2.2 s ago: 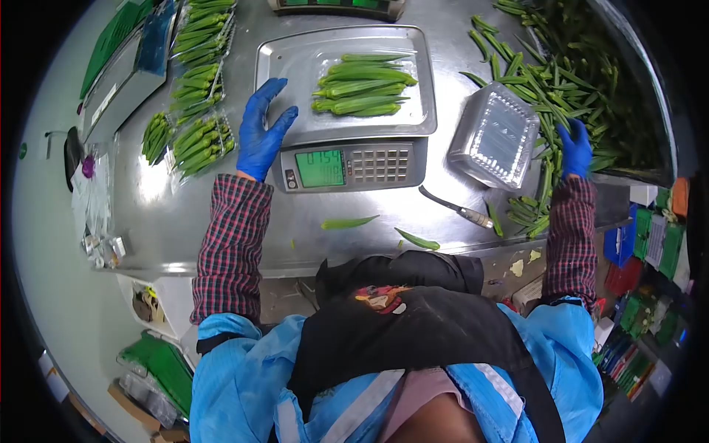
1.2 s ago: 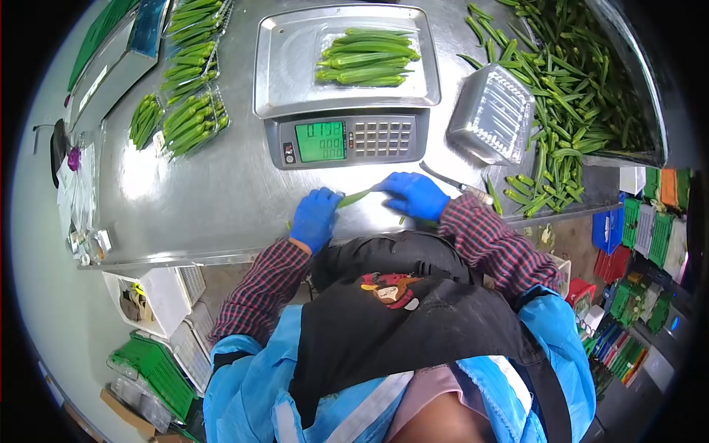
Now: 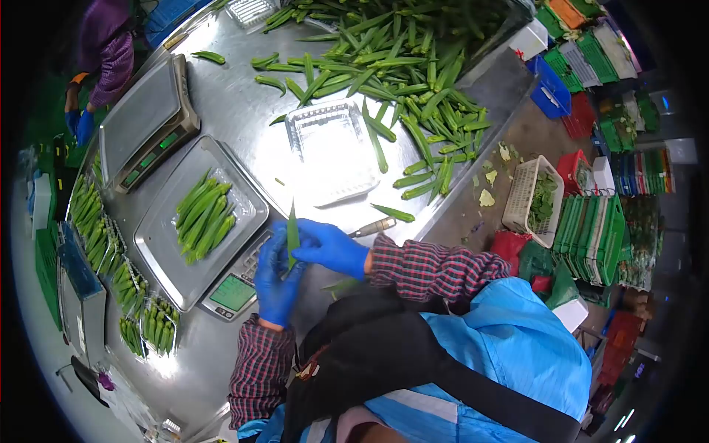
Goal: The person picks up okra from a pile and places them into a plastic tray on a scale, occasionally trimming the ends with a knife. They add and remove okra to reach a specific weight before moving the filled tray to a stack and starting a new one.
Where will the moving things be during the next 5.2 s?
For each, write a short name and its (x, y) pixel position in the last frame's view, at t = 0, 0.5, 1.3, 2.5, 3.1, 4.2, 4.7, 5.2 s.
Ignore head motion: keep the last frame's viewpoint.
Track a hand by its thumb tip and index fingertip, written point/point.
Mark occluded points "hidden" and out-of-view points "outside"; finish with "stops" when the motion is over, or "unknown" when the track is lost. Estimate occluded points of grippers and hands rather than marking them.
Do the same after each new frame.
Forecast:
clear plastic tray of okra: (206, 217) (206, 217) (206, 217) (207, 214) (191, 244) (122, 286) stops
single okra pod: (292, 235) (167, 216) hidden hidden hidden hidden hidden hidden
clear plastic tray: hidden hidden hidden hidden hidden hidden (315, 159) (290, 201)
left hand: (303, 260)/(282, 230) (170, 241)/(162, 217) (152, 275)/(142, 259) (209, 250)/(169, 226) (188, 281)/(151, 266) (159, 348)/(152, 347) (146, 356)/(138, 358) (251, 223)/(251, 191)
right hand: (296, 254)/(282, 224) (306, 204)/(294, 194) (265, 251)/(252, 240) (227, 169)/(221, 154) (200, 214)/(198, 204) (116, 267)/(118, 252) (321, 196)/(310, 182) (356, 198)/(356, 195)

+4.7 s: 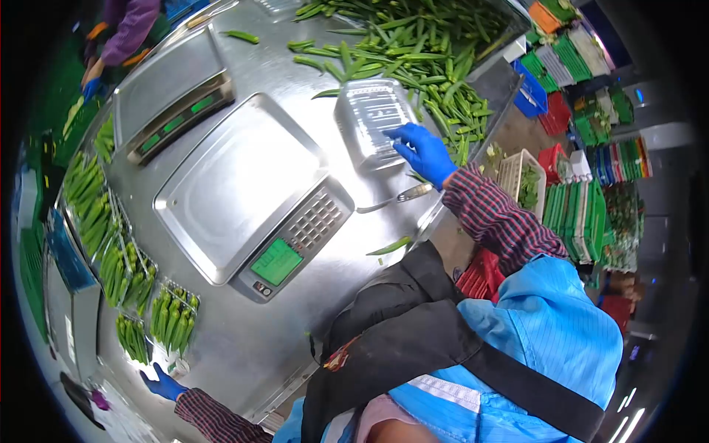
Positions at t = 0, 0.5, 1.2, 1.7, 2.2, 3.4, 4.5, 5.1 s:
clear plastic tray: (377, 120) (346, 160) (240, 175) (249, 165) (249, 172) stops
bunch of okra pods: hidden hidden hidden hidden hidden (345, 5) (251, 159) (248, 171)
left hand: (152, 361)/(141, 366) (342, 157)/(349, 123) (282, 184)/(277, 157) (288, 167)/(268, 145) (283, 210)/(266, 193) (201, 194)/(184, 184) (237, 171)/(212, 156) (253, 202)/(215, 171)
right hand: (391, 146)/(381, 134) (408, 158)/(409, 155) (408, 53)/(386, 27) (399, 50)/(377, 27) (408, 59)/(390, 35) (353, 34)/outside (264, 117)/(266, 101) (234, 146)/(217, 148)

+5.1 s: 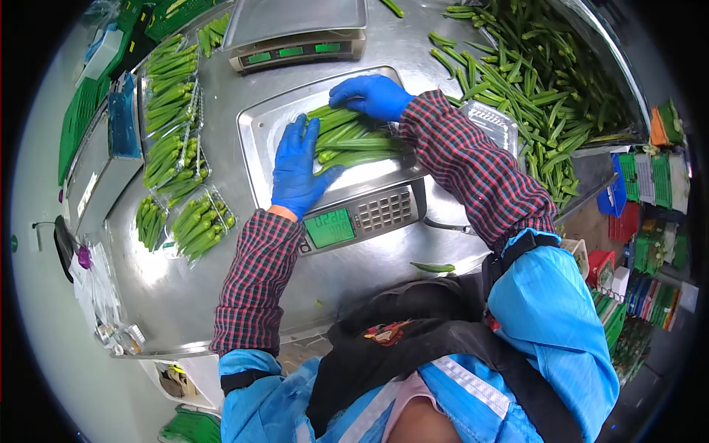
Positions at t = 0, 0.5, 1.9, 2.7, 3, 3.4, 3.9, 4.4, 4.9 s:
single okra pod: hidden hidden hidden (474, 70) (365, 123) (342, 132) hidden hidden hidden
left hand: (340, 166)/(319, 119) (295, 193)/(267, 156) (363, 166)/(362, 108) (305, 156)/(292, 129) (296, 177)/(282, 153) (261, 222)/(244, 202) (258, 178)/(246, 158) (327, 131)/(300, 109) (279, 167)/(259, 144)
right hand: (347, 104)/(329, 97) (439, 111)/(431, 97) (384, 154)/(378, 122) (474, 83)/(475, 75) (390, 124)/(388, 108) (410, 116)/(409, 103) (458, 118)/(450, 105) (379, 113)/(377, 94) (422, 93)/(416, 78)

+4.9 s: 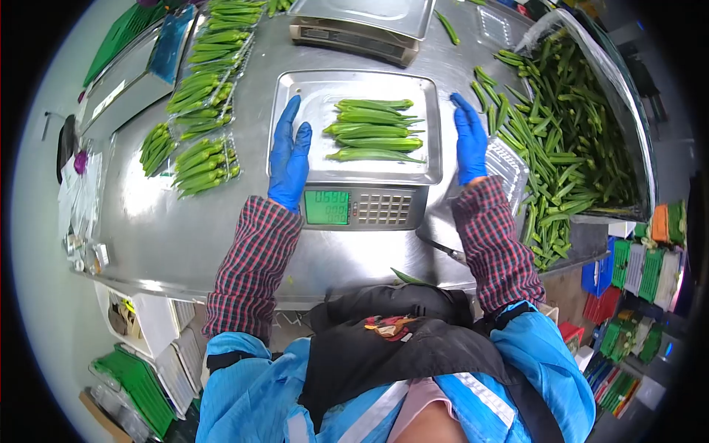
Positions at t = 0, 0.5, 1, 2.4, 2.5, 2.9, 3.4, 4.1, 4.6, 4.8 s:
clear plastic tray: (374, 131) (374, 131) (374, 131) (297, 265) (290, 273) (254, 260) (167, 250) (143, 236) (138, 186) (137, 183)
bunch of okra pods: (374, 131) (374, 131) (374, 131) (297, 264) (291, 273) (255, 259) (168, 249) (144, 236) (138, 186) (137, 183)
left hand: (309, 125)/(297, 100) (254, 207)/(251, 183) (309, 161)/(296, 135) (285, 309)/(258, 293) (281, 317)/(255, 302) (235, 298)/(214, 280) (156, 271)/(147, 260) (158, 257)/(133, 225) (152, 209)/(133, 172) (151, 209)/(134, 170)
right hand: (455, 110)/(454, 97) (489, 140)/(489, 126) (447, 133)/(449, 118) (333, 224)/(322, 217) (325, 231)/(314, 225) (288, 225)/(278, 218) (179, 228)/(179, 217) (190, 251)/(187, 233) (206, 248)/(206, 234) (209, 252)/(209, 237)

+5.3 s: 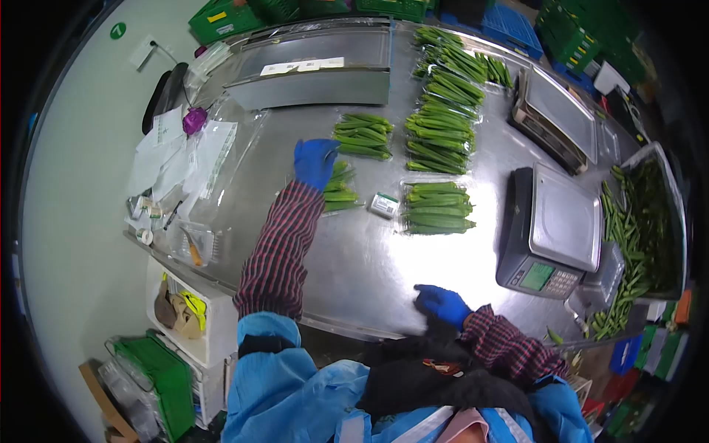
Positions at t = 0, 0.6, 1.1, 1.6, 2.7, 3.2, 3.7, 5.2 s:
clear plastic tray: hidden hidden hidden (606, 275) (606, 275) (606, 275) (606, 275) (590, 230)
plastic-lined crate of okra: (654, 221) (654, 221) (654, 221) (654, 221) (654, 221) (654, 221) (654, 221) (665, 237)
left hand: (338, 155)/(337, 138) (356, 135)/(356, 132) (347, 141)/(353, 126) (399, 253)/(401, 234) unknown
right hand: (423, 302)/(419, 288) (429, 293)/(426, 279) (424, 290)/(423, 280) (422, 311)/(415, 300) (471, 340)/(465, 327) (487, 348)/(481, 333) (536, 328)/(534, 316) unknown

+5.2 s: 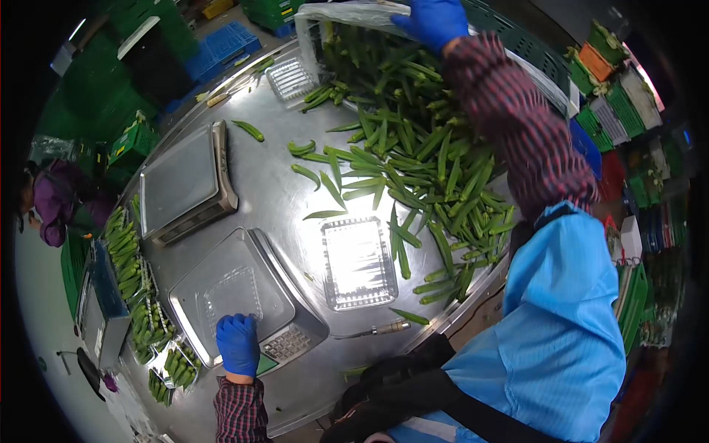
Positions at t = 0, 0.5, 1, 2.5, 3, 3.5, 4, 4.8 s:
clear plastic tray: (230, 301) (234, 305) (246, 296) (259, 295) stops
plastic-lined crate of okra: (443, 72) (425, 73) (428, 119) (448, 123) stops
handful of okra pods: hidden hidden hidden hidden (484, 180) (400, 259) (377, 287) (392, 296)
left hand: (251, 328)/(254, 319) (269, 324)/(264, 313) (271, 314)/(270, 303) (371, 297)/(380, 282) (370, 307)/(382, 292) (437, 265)/(401, 227) (392, 286)/(384, 265) (404, 310)/(401, 285)
right hand: (401, 7)/outside (395, 5)/(389, 1) (445, 74)/(436, 44) (526, 200)/(531, 182) (493, 185)/(485, 180) (402, 280)/(406, 250) (439, 203)/(430, 195) (534, 191)/(541, 187)

